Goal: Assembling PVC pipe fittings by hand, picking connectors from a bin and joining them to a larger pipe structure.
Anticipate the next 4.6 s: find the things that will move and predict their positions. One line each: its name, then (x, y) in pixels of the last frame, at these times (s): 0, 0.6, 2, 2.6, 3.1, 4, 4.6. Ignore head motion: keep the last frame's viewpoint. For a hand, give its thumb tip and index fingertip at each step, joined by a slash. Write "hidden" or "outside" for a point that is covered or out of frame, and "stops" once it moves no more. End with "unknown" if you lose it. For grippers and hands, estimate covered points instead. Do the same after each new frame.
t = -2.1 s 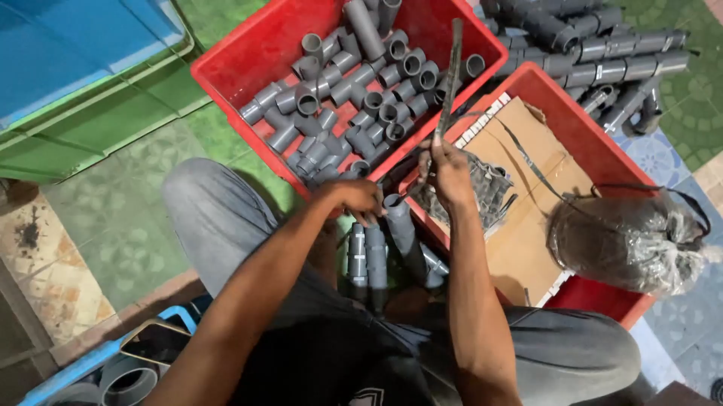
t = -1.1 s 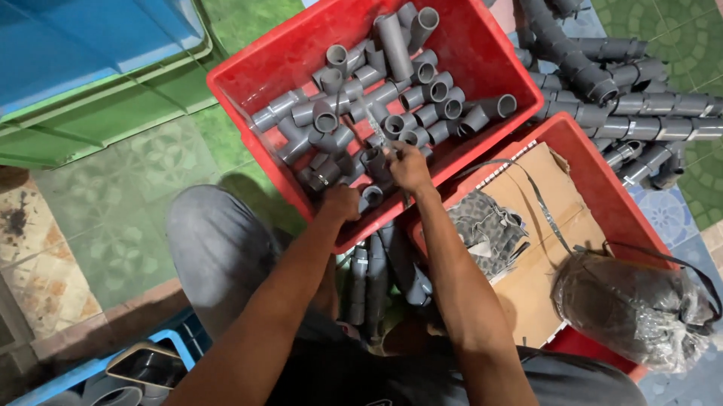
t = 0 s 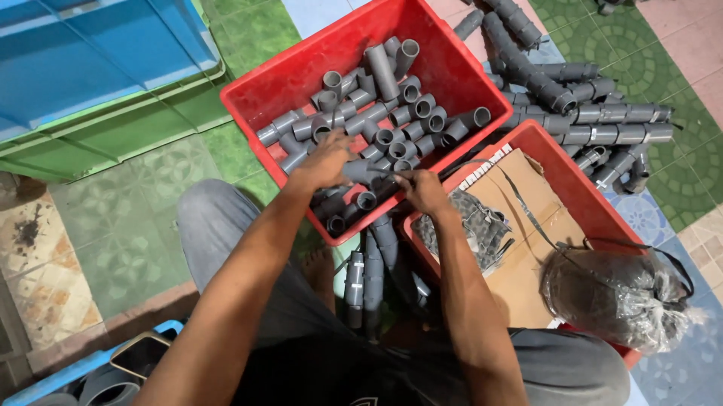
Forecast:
gray PVC connector: (361, 173) (397, 171) hidden hidden hidden hidden hidden
gray PVC connector: hidden hidden hidden (342, 164) (363, 166) (375, 181) (391, 208)
left hand: (350, 187)/(356, 161) (370, 176)/(368, 180) (319, 188)/(313, 185) (338, 174)/(345, 150) (351, 179)/(364, 153) (388, 137)/(391, 138) (340, 181)/(338, 168)
right hand: (395, 179)/(391, 176) (400, 175)/(404, 188) (402, 174)/(398, 170) (397, 183)/(397, 179) (391, 178)/(389, 173) (389, 190)/(395, 160) (393, 182)/(385, 188)

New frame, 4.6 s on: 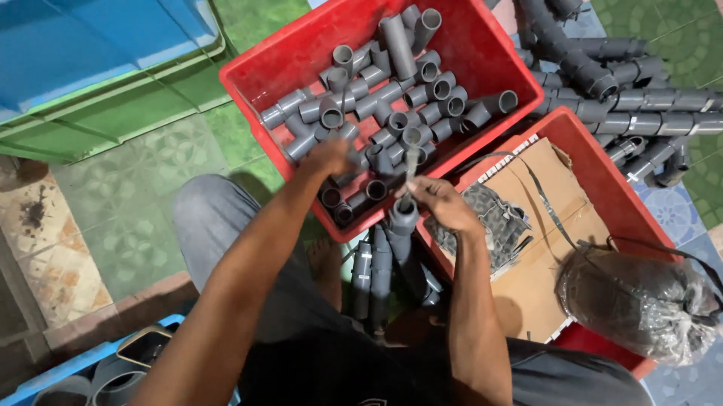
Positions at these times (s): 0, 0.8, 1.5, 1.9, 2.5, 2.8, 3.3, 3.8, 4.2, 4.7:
strap strung with gray PVC fittings: (401, 233) (401, 232) (418, 234) (422, 234) (418, 232) (416, 231) (412, 233) (410, 260) (412, 250) (396, 223)
gray PVC connector: hidden hidden (384, 170) (379, 167) (383, 145) (396, 152) (425, 171) (418, 207) (436, 261) hidden
left hand: (349, 173)/(348, 159) (341, 189)/(331, 182) (375, 181)/(383, 153) (381, 166)/(373, 157) (388, 164)/(383, 139) (400, 176)/(399, 139) (430, 207)/(441, 161) (446, 149)/(443, 154) (433, 163)/(441, 161) (335, 196)/(334, 193)
right hand: (407, 185)/(398, 190) (408, 190)/(404, 199) (454, 208)/(446, 203) (464, 204)/(455, 200) (449, 203)/(441, 200) (442, 195)/(438, 195) (446, 171)/(424, 187) (423, 236)/(420, 203) (425, 226)/(412, 233) (411, 167)/(407, 168)

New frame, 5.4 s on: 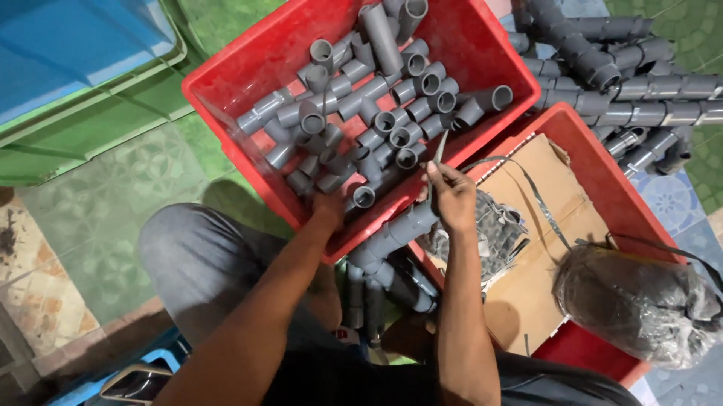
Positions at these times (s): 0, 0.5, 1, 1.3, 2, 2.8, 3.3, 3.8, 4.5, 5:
strap strung with gray PVC fittings: (390, 237) (383, 246) (398, 277) (437, 270) (515, 309) (517, 293) (514, 307) (533, 320) (495, 265) (484, 299)
gray PVC connector: hidden hidden (375, 202) (430, 196) (524, 208) (526, 238) hidden hidden hidden hidden
left hand: (340, 220)/(339, 203) (337, 205)/(337, 209) (360, 206)/(361, 192) (411, 213)/(417, 175) (486, 214)/(509, 174) (495, 245)/(514, 216) (496, 250)/(487, 234) (637, 316)/(620, 314) (551, 137)/(551, 152) (582, 218)/(576, 226)
right hand: (430, 167)/(424, 171) (401, 182)/(400, 181) (443, 244)/(438, 244) (493, 245)/(495, 240) (598, 266)/(604, 256) (631, 262)/(621, 262) (633, 279)/(621, 282) (691, 267)/(679, 264) (458, 321)/(463, 310) (527, 306)/(544, 231)

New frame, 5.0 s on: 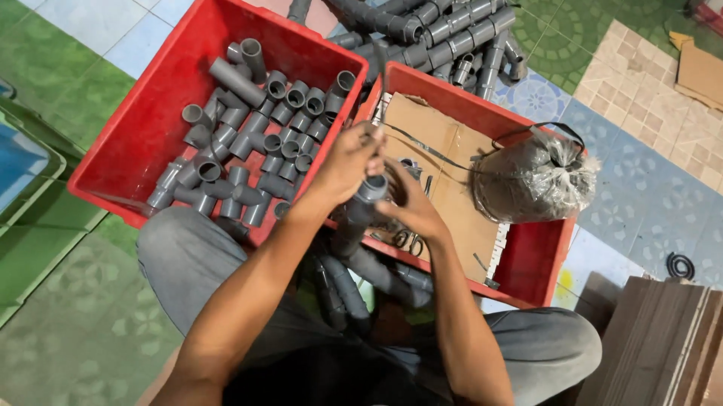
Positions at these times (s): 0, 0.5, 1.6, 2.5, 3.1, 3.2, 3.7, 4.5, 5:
strap strung with gray PVC fittings: (352, 226) (349, 245) (397, 233) (371, 233) (350, 240) (349, 242) (349, 244) (346, 249) (334, 244)
gray PVC connector: hidden hidden (383, 194) (383, 164) (375, 179) (373, 179) (376, 184) (381, 191) (360, 213)
left hand: (383, 129)/(382, 136) (389, 159)/(388, 172) (382, 209)/(380, 179) (364, 178)/(377, 144) (370, 204)/(382, 165) (368, 209)/(373, 156) (348, 187)/(350, 172) (350, 181)/(353, 171) (367, 166)/(371, 156)
right hand: (371, 209)/(373, 154) (339, 226)/(343, 214) (445, 197)/(443, 182) (390, 192)/(403, 167) (374, 179)/(377, 193) (378, 178)/(380, 196) (383, 175)/(381, 197) (388, 184)/(381, 196) (365, 234)/(365, 208)

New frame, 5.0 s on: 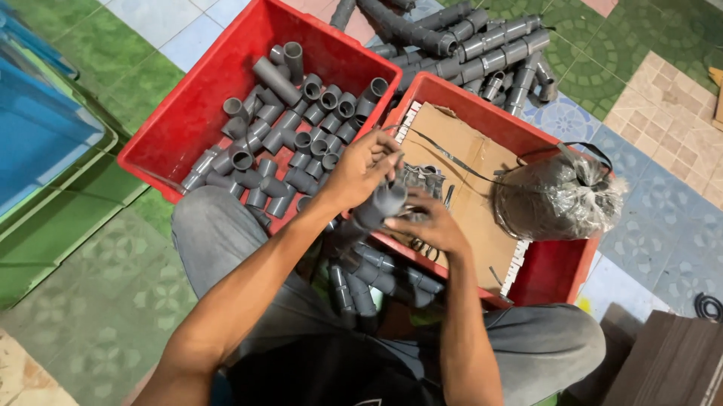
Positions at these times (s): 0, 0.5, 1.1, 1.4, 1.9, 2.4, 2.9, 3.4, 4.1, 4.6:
strap strung with gray PVC fittings: (356, 229) (362, 210) (425, 216) (435, 209) (379, 201) (326, 257) (377, 238) (383, 267) (373, 260) (357, 252)
left hand: (395, 158)/(400, 149) (381, 78)/(349, 74) (368, 153)/(362, 150) (381, 146)/(375, 147) (371, 73)/(379, 98) (397, 40)/(412, 76) (381, 182)/(396, 182) (371, 123)/(367, 130) (395, 167)/(397, 166) (355, 176)/(355, 180)
right hand: (386, 224)/(388, 201) (378, 151)/(371, 164) (483, 125)/(472, 128) (491, 133)/(479, 137) (385, 117)/(381, 120) (344, 191)/(348, 207) (408, 146)/(398, 150) (434, 201)/(429, 208) (406, 185)/(398, 193) (383, 186)/(377, 190)

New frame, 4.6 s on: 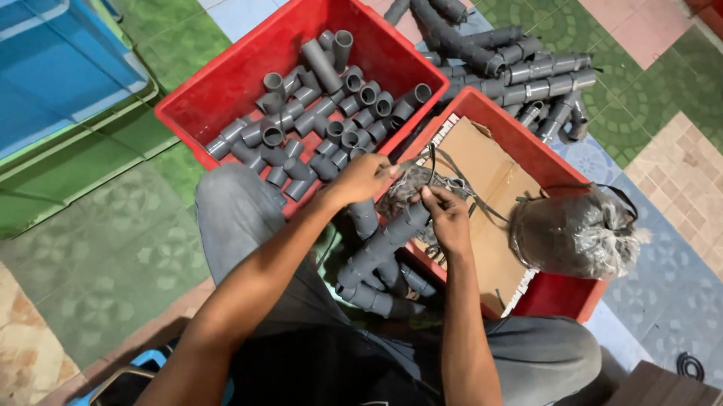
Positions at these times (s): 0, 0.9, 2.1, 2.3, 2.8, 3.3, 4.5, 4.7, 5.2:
strap strung with gray PVC fittings: (382, 246) (373, 232) (367, 224) (364, 214) (365, 226) (363, 224) (367, 226) (364, 223) (368, 231)
gray PVC connector: hidden hidden hidden hidden hidden (318, 165) (351, 126) (362, 130) (361, 143)
left hand: (394, 171)/(391, 175) (402, 188)/(399, 196) (291, 188)/(288, 187) (282, 195)/(273, 183) (290, 194)/(286, 190) (317, 160)/(302, 175) (361, 141)/(346, 114) (374, 149)/(360, 119) (365, 155)/(348, 138)
right hand: (422, 186)/(415, 189) (415, 176)/(407, 183) (336, 146)/(334, 149) (337, 145)/(334, 146) (344, 152)/(342, 160) (342, 144)/(349, 142) (376, 142)/(376, 145) (378, 144)/(375, 143) (382, 151)/(388, 146)

